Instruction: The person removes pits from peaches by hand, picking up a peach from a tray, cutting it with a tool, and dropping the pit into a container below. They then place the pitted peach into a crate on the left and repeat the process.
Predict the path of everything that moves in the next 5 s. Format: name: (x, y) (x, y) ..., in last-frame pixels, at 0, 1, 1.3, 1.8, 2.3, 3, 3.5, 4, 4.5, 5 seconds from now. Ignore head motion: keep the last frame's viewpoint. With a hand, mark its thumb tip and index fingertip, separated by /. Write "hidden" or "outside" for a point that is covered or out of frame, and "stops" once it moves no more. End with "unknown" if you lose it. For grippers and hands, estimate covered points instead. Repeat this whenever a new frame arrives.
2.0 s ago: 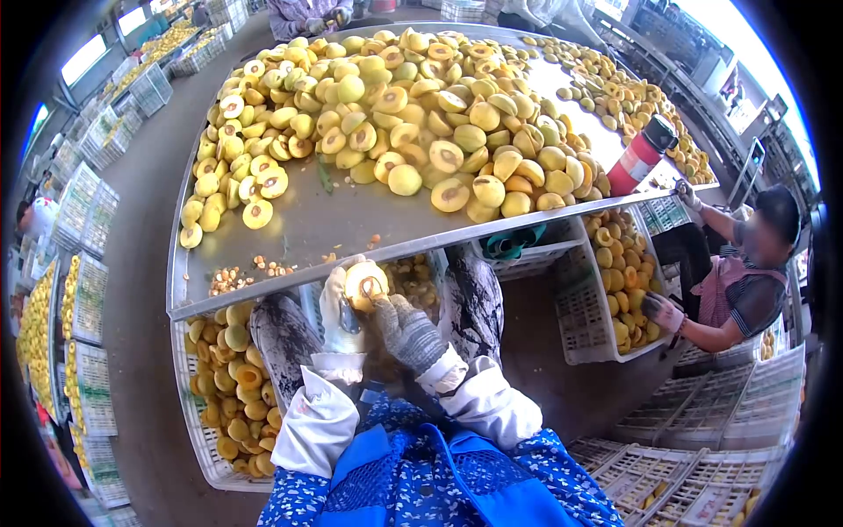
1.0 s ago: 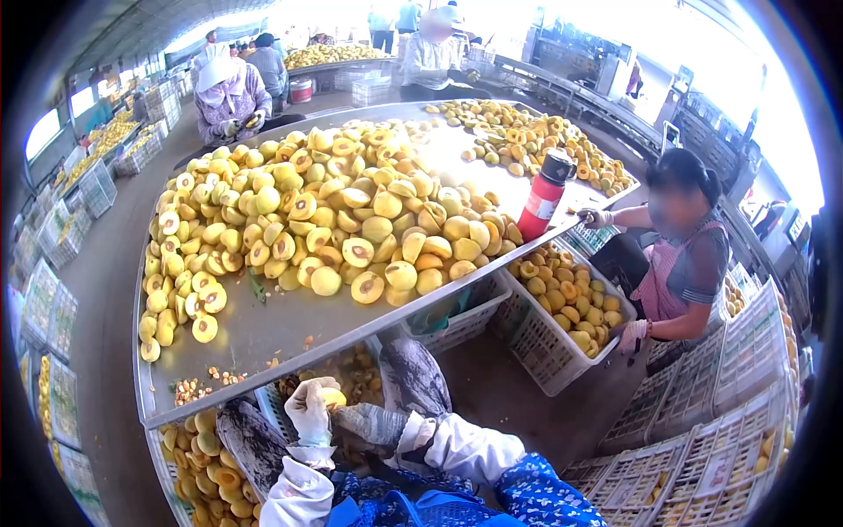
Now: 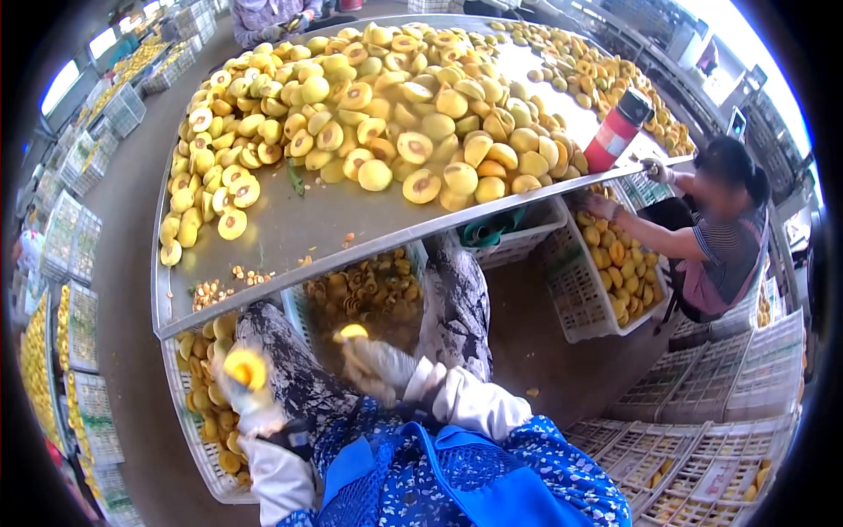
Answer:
wooden-handled pitting knife: (348, 337) (435, 300) (395, 264) (366, 295) (371, 324) (363, 336) (371, 355) (346, 344) (352, 361) (367, 351)
yellow peach half: (421, 186) (394, 188) (369, 283) (351, 302) (348, 315) (363, 321) (361, 330) (354, 335) (291, 334) hidden
left hand: (222, 349)/(242, 346) (402, 185)/(400, 177) (340, 247)/(369, 254) (337, 288)/(359, 298) (309, 295)/(346, 296) (335, 298)/(360, 306) (350, 317)/(360, 313) (325, 316)/(347, 311) (259, 329)/(279, 316) (366, 172)/(350, 143)
right hand: (361, 340)/(358, 371) (415, 312)/(416, 304) (384, 281)/(389, 248) (359, 309)/(361, 296) (368, 335)/(369, 329) (367, 333)/(364, 355) (376, 336)/(376, 373) (352, 352)/(343, 368) (362, 370)/(364, 361) (366, 352)/(377, 357)

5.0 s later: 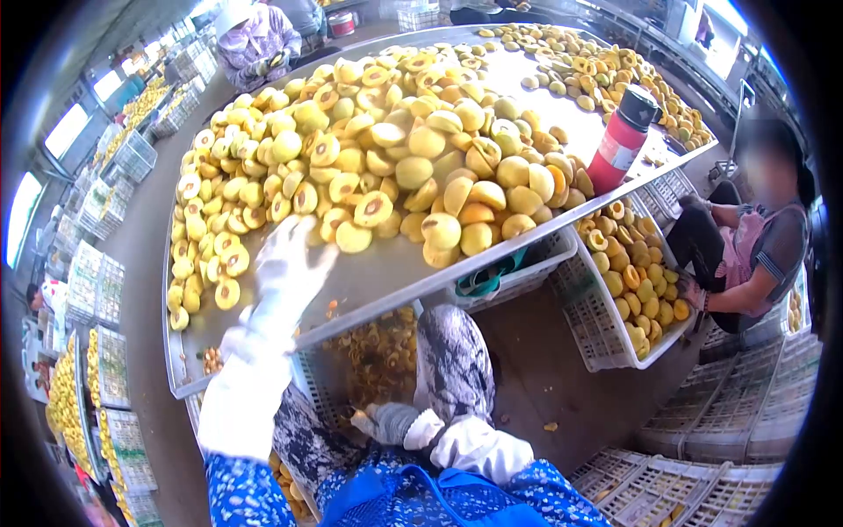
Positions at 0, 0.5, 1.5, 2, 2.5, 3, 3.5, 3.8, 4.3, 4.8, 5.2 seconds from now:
wooden-handled pitting knife: (358, 415) (363, 404) (328, 398) (332, 403) (351, 421) (338, 435) (345, 409) (360, 416) (364, 398) (331, 371) (331, 378)
yellow peach half: (373, 209) (382, 239) (318, 384) (321, 392) (340, 402) (329, 415) (264, 411) hidden hidden hidden hidden
yellow peach half: (353, 236) (353, 236) (353, 236) (353, 236) (353, 236) (353, 236) (353, 236) (353, 236) (339, 225) (311, 355) (321, 364)
left hand: (325, 251)/(304, 222) (387, 247)/(377, 226) (285, 382)/(305, 370) (290, 396)/(312, 387) (320, 396)/(332, 392) (301, 401)/(319, 399) (238, 407)/(247, 400) (235, 357)/(219, 345) (347, 237)/(346, 224) (274, 341)/(302, 334) (284, 359)/(304, 350)
right hand: (354, 418)/(370, 418) (360, 408)/(374, 408) (329, 412)/(326, 399) (340, 419)/(333, 402) (353, 413)/(343, 430) (339, 425)/(333, 445) (348, 426)/(360, 421) (355, 423)/(372, 423) (362, 398)/(370, 402) (337, 392)/(328, 374) (337, 397)/(332, 377)

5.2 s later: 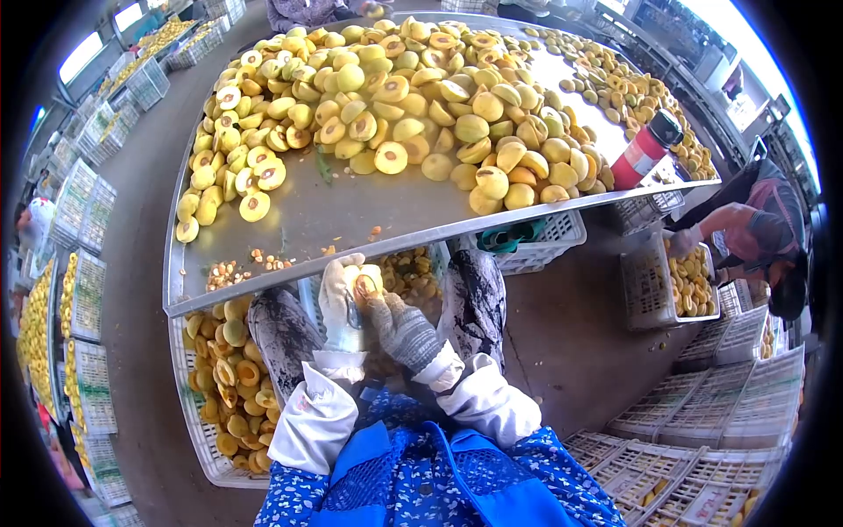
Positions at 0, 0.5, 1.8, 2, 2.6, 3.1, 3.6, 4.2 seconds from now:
wooden-handled pitting knife: (374, 298) (379, 308) (379, 333) (385, 365) (381, 333) (386, 312) (400, 309) (376, 311)
yellow peach half: (366, 282) (371, 291) (380, 314) (373, 326) hidden hidden hidden hidden
yellow peach half: (390, 158) (390, 158) (390, 158) (390, 158) (390, 158) (405, 161) (343, 246) (362, 294)
left hand: (334, 267)/(354, 262) (351, 286)/(365, 280) (369, 295)/(389, 304) (376, 319)/(386, 318) (262, 320)/(249, 310) (414, 167)/(402, 141) (323, 212)/(357, 225) (339, 275)/(354, 272)
right hand: (378, 319)/(374, 297) (381, 318)/(379, 319) (399, 339)/(388, 366) (388, 344)/(388, 365) (383, 327)/(384, 357) (390, 314)/(392, 339) (400, 314)/(392, 322) (380, 329)/(372, 311)

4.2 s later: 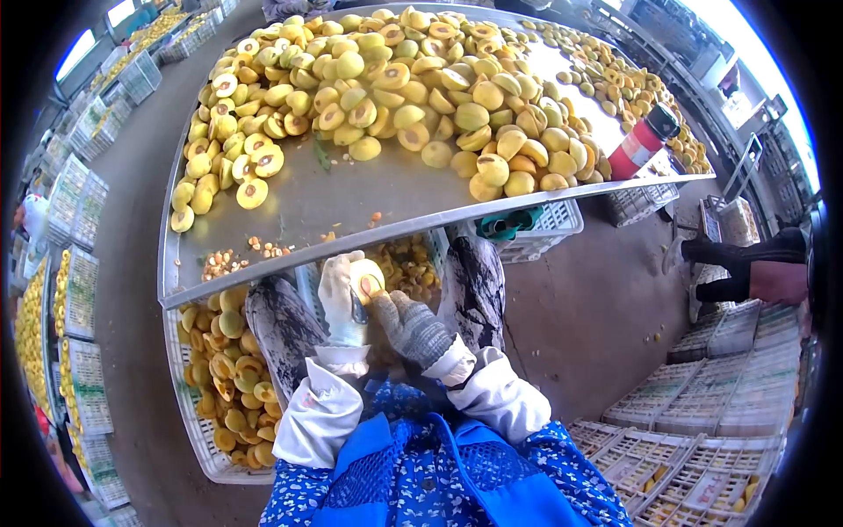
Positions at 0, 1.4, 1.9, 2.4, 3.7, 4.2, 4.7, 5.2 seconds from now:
wooden-handled pitting knife: (379, 296) (426, 322) (408, 318) (405, 324) (395, 348) (373, 350) (362, 309) (387, 316)
yellow peach half: (365, 279) (393, 303) (394, 312) (393, 318) (388, 319) (340, 325) (346, 298) hidden
left hand: (342, 260)/(357, 257) (388, 294)/(395, 280) (368, 283)/(400, 285) (377, 290)/(404, 297) (366, 298)/(391, 302) (304, 309)/(338, 304) (331, 313)/(345, 313) (243, 338)/(229, 328)
right hand: (384, 315)/(375, 297) (425, 342)/(418, 323) (412, 339)/(403, 322) (410, 346)/(404, 328) (400, 345)/(394, 369) (373, 362)/(367, 359) (353, 325)/(362, 310) (368, 320)/(374, 325)

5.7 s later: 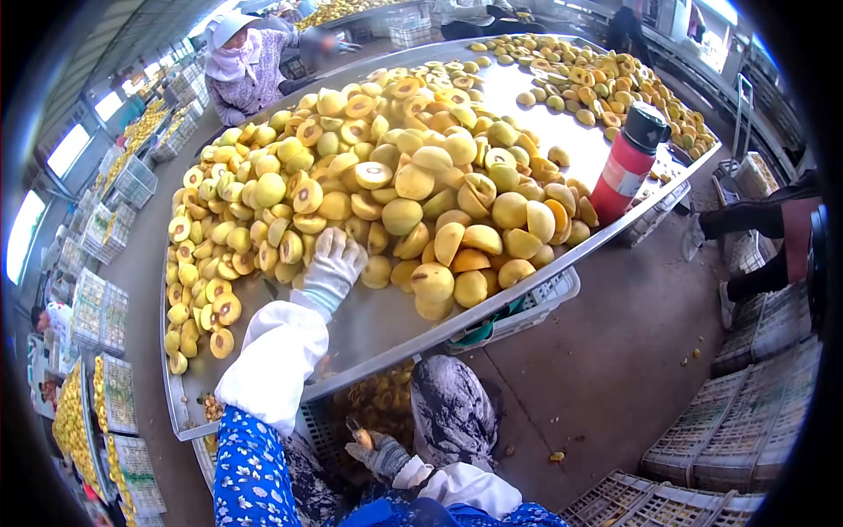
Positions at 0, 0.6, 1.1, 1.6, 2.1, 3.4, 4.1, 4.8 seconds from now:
wooden-handled pitting knife: (361, 435) (353, 436) (322, 436) (335, 456) (339, 489) (345, 465) (363, 452) (333, 447)
yellow peach half: (345, 242) (265, 389) (312, 434) (328, 445) (330, 458) hidden hidden hidden
yellow peach half: (432, 282) (432, 282) (432, 282) (432, 282) (432, 282) (432, 282) (299, 356) (317, 439)
left hand: (348, 264)/(357, 248) (243, 376)/(273, 378) (280, 423)/(303, 413) (305, 431)/(319, 426) (313, 449)/(329, 444) (341, 346)/(345, 307) (295, 353)/(310, 335) (286, 429)/(311, 418)
right hand: (346, 448)/(351, 445) (353, 448)/(349, 436) (336, 459)/(329, 439) (339, 460)/(333, 465) (344, 477)/(340, 498) (349, 491)/(341, 482) (370, 451)/(359, 435) (337, 463)/(334, 446)

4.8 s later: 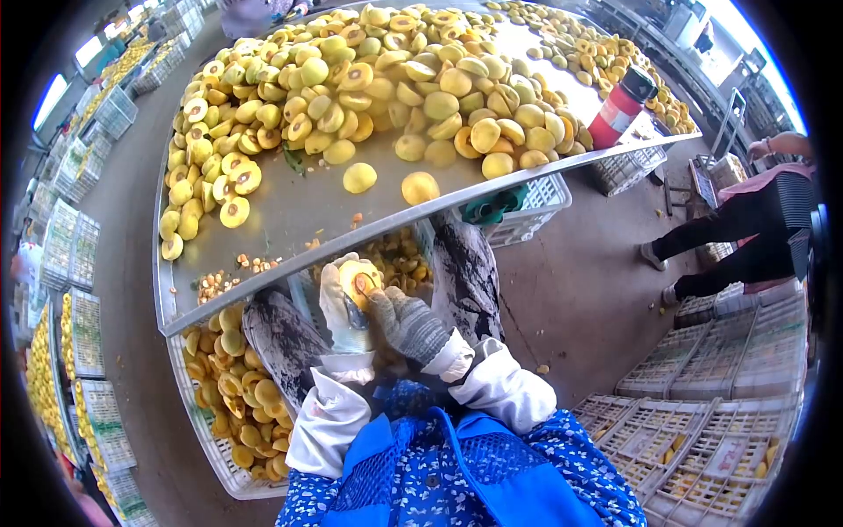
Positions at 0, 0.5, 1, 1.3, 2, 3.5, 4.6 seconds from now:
wooden-handled pitting knife: (374, 294) (390, 318) (395, 320) (386, 317) (373, 284) (387, 319) (377, 329)
yellow peach half: (360, 282) (384, 296) hidden hidden hidden hidden hidden
yellow peach half: (420, 188) (420, 188) (420, 188) (425, 184) (339, 267) (386, 305) hidden
left hand: (327, 270)/(354, 260) (362, 279)/(382, 277) (239, 318)/(225, 306) (430, 182)/(411, 150) (306, 251)/(339, 242) (376, 294)/(396, 284) (382, 180)/(363, 146)
right hand: (379, 311)/(373, 295) (392, 315)/(398, 339) (401, 313)/(392, 340) (391, 310)/(395, 340) (387, 311)/(380, 300) (399, 325)/(397, 348) (385, 341)/(369, 324)

